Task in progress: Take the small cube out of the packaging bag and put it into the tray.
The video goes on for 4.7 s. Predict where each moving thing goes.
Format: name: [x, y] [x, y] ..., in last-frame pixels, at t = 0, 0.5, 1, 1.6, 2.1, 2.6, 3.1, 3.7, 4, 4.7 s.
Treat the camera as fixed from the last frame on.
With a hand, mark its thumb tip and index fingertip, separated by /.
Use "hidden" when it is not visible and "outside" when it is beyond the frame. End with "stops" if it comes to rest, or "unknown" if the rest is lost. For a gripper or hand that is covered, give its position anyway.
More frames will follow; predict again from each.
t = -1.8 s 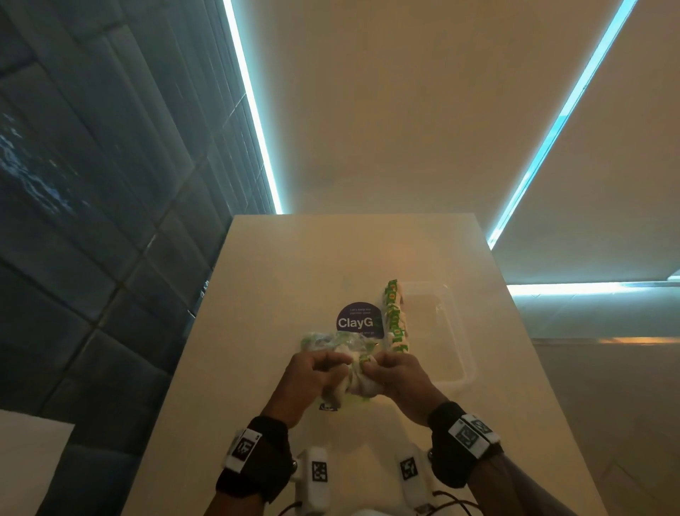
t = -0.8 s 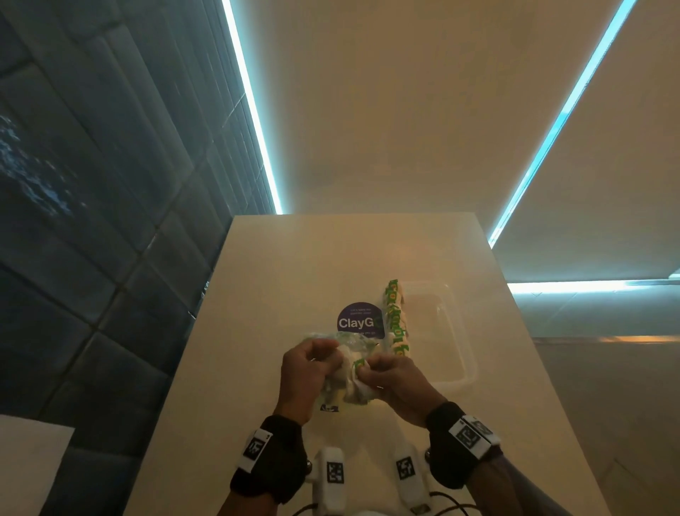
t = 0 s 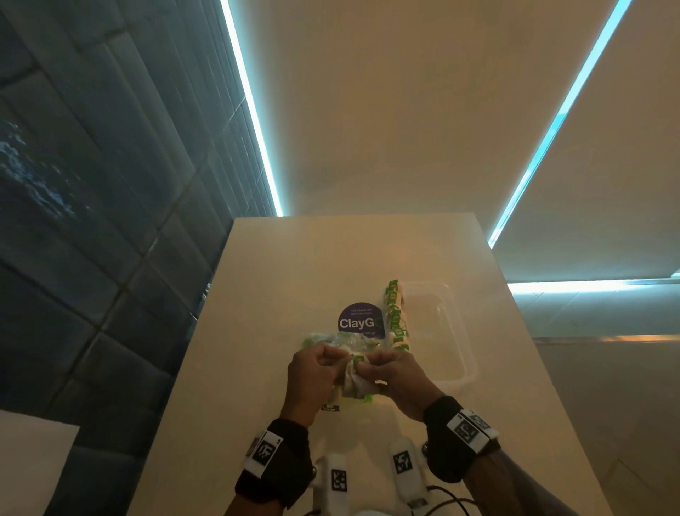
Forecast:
small white cube with green label: [355, 371] [358, 351] [358, 342] [378, 332] [422, 288] [413, 295] stops
left hand: [350, 361]/[347, 356] [370, 362]/[368, 350] [356, 349]/[368, 354] [375, 340]/[386, 341] [341, 374]/[348, 363] [313, 401]/[321, 389] [308, 415]/[316, 402] [306, 421]/[308, 411] [306, 420]/[312, 409] [332, 376]/[326, 381]
right hand: [358, 368]/[355, 370] [365, 352]/[363, 345] [366, 346]/[358, 360] [383, 342]/[377, 347] [424, 290]/[427, 290] [408, 301]/[418, 301] [407, 301]/[409, 303] [402, 308]/[416, 304] [402, 309]/[419, 303] [351, 406]/[347, 390]

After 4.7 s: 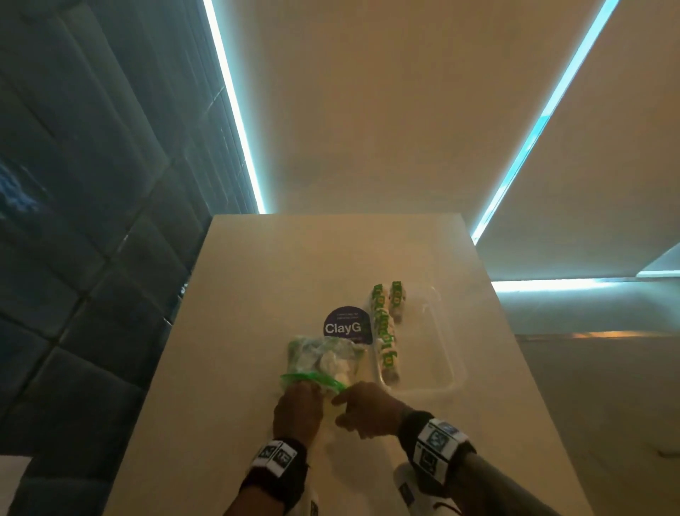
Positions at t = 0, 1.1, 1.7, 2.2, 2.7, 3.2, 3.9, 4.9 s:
small white cube with green label: hidden [323, 403] [352, 406] [355, 409] [350, 410] [347, 413] [333, 404] [335, 392]
left hand: [318, 386]/[312, 390] [331, 403]/[323, 390] [314, 415]/[337, 389] [329, 403]/[342, 373] [338, 393]/[338, 393] [329, 415]/[322, 387] [322, 400]/[323, 400] [323, 377]/[325, 370]
right hand: [339, 418]/[334, 400] [326, 397]/[325, 390] [347, 390]/[349, 401] [352, 392]/[352, 399] [344, 393]/[347, 406] [343, 396]/[346, 407] [331, 394]/[328, 397] [334, 382]/[333, 390]

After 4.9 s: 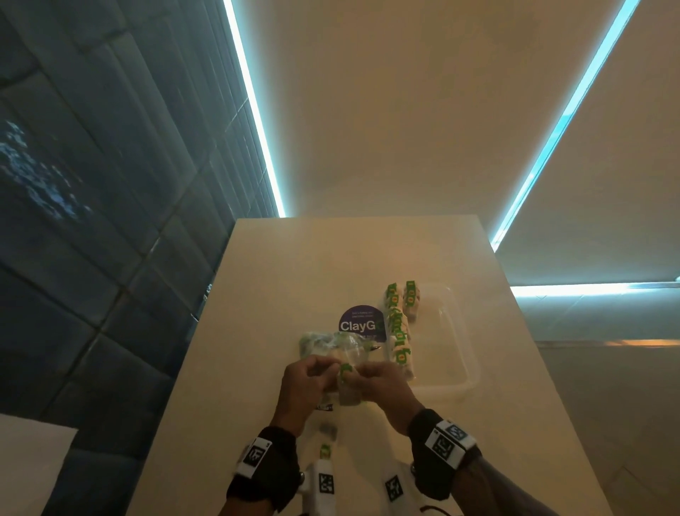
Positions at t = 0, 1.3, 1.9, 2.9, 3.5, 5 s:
small white cube with green label: [347, 384] [366, 379] [355, 365] [348, 341] [386, 334] [411, 313]
left hand: [336, 370]/[338, 363] [335, 388]/[330, 375] [342, 361]/[341, 354] [352, 346]/[346, 338] [364, 348]/[361, 335] [319, 403]/[320, 395]
right hand: [346, 374]/[345, 382] [359, 370]/[359, 374] [355, 354]/[345, 357] [363, 348]/[354, 343] [390, 340]/[385, 337] [404, 320]/[414, 328]

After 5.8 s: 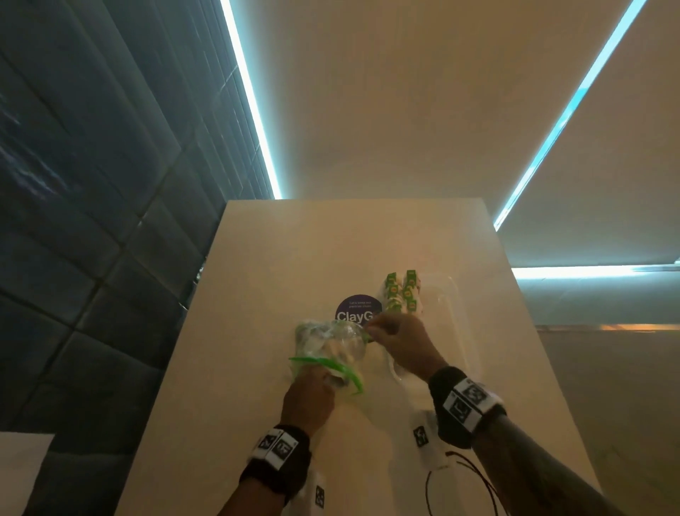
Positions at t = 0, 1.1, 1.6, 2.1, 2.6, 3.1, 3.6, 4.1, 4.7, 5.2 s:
clear plastic bag with green zip: [330, 350] [327, 352] [327, 352] [329, 355] [329, 359] [330, 368] stops
small white cube with green label: hidden hidden [344, 390] [364, 399] [368, 407] [367, 408] [370, 407] [351, 403] [358, 385] [352, 391]
left hand: [331, 378]/[331, 377] [338, 379]/[336, 384] [334, 383]/[337, 379] [333, 390]/[348, 378] [343, 384]/[352, 378] [347, 398]/[351, 403] [334, 400]/[336, 392] [331, 395]/[335, 388] [333, 375]/[334, 377] [334, 377]/[327, 360]
right hand: [370, 328]/[366, 328] [341, 396]/[334, 396] [341, 380]/[339, 380] [357, 387]/[362, 393] [363, 397]/[366, 400] [360, 397]/[363, 404] [362, 396]/[365, 402] [344, 392]/[346, 396] [359, 373]/[358, 381] [351, 386]/[351, 391]

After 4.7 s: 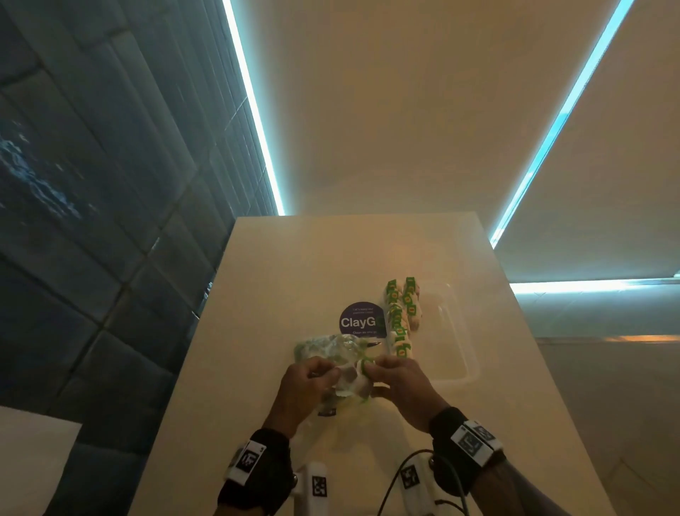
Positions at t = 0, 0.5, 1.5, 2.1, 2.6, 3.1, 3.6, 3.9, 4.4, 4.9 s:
clear plastic bag with green zip: [330, 362] [330, 362] [330, 362] [335, 364] [333, 364] [341, 379] stops
small white cube with green label: [362, 378] [356, 385] [367, 361] [380, 371] [371, 367] [357, 378] [359, 381] [369, 363] [358, 371] [353, 358]
left hand: [338, 371]/[339, 373] [339, 372]/[333, 357] [327, 379]/[334, 377] [356, 386]/[346, 391] [331, 378]/[331, 383] [339, 365]/[341, 362] [349, 366]/[345, 361] [340, 359]/[341, 356] [359, 362]/[359, 354] [352, 349]/[355, 341]
right hand: [362, 365]/[362, 376] [356, 379]/[356, 384] [368, 356]/[366, 362] [378, 363]/[377, 370] [372, 359]/[372, 367] [357, 370]/[357, 376] [360, 370]/[355, 377] [373, 356]/[372, 363] [359, 367]/[355, 366] [365, 341]/[349, 345]

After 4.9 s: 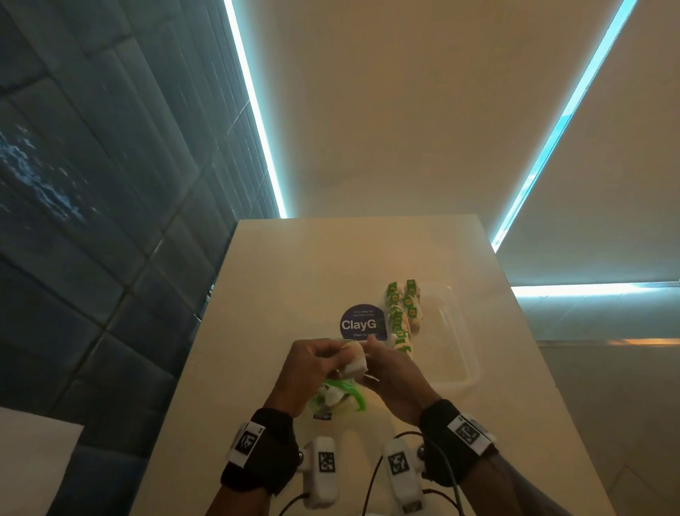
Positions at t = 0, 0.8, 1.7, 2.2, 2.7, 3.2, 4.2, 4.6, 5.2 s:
small white cube with green label: [354, 361] [341, 348] [350, 361] [354, 362] [348, 350] [351, 352] [403, 331] [421, 326] [416, 327]
left hand: [353, 352]/[355, 344] [336, 337]/[336, 330] [347, 353]/[345, 343] [353, 351]/[350, 339] [347, 340]/[341, 331] [350, 341]/[352, 328] [384, 329]/[380, 312] [325, 379]/[328, 370] [311, 400]/[314, 391]
right hand: [366, 344]/[350, 348] [328, 377]/[323, 366] [350, 348]/[347, 339] [352, 344]/[358, 335] [359, 341]/[351, 344] [357, 356]/[352, 357] [410, 329]/[407, 328] [425, 326]/[427, 323] [413, 327]/[420, 327]

